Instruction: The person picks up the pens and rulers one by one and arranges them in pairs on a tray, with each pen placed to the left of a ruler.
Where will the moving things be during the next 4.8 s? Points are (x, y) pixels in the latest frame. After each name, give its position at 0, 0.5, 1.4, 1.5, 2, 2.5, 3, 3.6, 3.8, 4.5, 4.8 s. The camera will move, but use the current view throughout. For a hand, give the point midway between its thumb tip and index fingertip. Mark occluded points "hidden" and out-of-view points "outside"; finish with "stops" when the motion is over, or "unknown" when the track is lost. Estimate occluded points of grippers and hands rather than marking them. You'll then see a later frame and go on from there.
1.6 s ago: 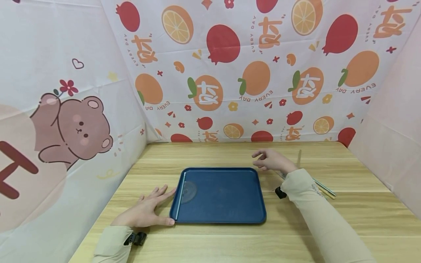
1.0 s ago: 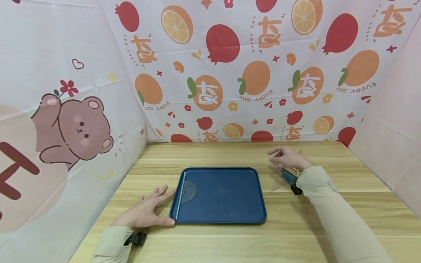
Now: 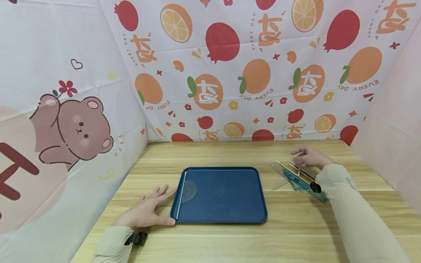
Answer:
yellow wooden pencil: (299, 169) (299, 169) (302, 164) (303, 165) (305, 168) (303, 168) (304, 167) (304, 162) (304, 162) (301, 166) (296, 164)
right hand: (282, 157) (291, 162) (295, 169) (296, 169) (301, 172) (302, 172) (301, 172) (301, 168) (300, 166) (294, 160) (290, 158)

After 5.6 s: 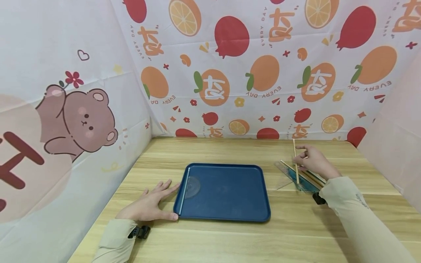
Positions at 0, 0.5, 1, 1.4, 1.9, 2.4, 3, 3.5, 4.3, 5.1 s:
yellow wooden pencil: (296, 161) (287, 162) (277, 164) (270, 167) (257, 169) (247, 172) (237, 174) (229, 177) (216, 183) (206, 189)
right hand: (284, 153) (276, 154) (266, 155) (258, 157) (244, 161) (233, 163) (223, 165) (215, 168) (201, 174) (192, 180)

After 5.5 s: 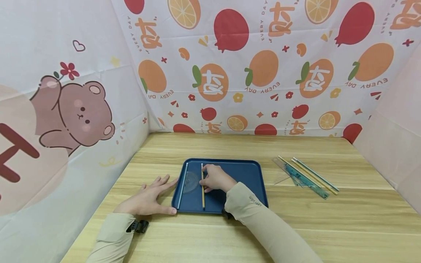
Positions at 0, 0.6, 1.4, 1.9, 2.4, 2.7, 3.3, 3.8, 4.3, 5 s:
right hand: (189, 177) (186, 177) (189, 176) (192, 176) (198, 174) (204, 172) (225, 169) (241, 170) (257, 166) (274, 160)

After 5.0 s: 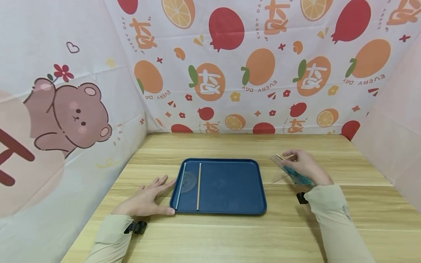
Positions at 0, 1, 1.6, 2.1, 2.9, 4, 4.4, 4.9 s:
right hand: (272, 159) (286, 172) (287, 177) (287, 177) (287, 177) (289, 173) (292, 171) (292, 169)

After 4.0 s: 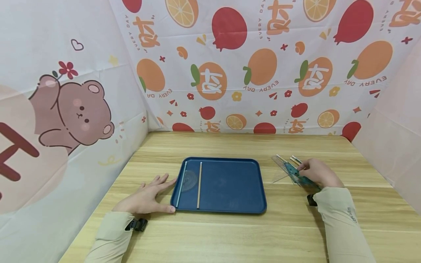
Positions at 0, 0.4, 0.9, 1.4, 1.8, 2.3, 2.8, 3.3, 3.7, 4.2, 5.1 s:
teal translucent straight ruler: (303, 178) (305, 176) (305, 175) (305, 174) (303, 173) (300, 173) (294, 171) (286, 170) (275, 168) (262, 169) (253, 170)
right hand: (289, 173) (292, 171) (293, 170) (291, 167) (289, 166) (287, 165) (283, 163) (276, 162) (265, 160) (252, 159) (243, 157)

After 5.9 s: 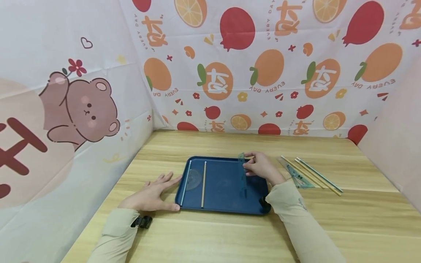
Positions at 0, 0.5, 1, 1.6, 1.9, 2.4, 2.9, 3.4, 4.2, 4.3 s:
teal translucent straight ruler: (242, 174) (230, 176) (220, 181) (214, 184) (211, 185) stops
right hand: (233, 161) (220, 164) (209, 167) (203, 171) (201, 172) (200, 173) (200, 174) (199, 175) (207, 173) (210, 172)

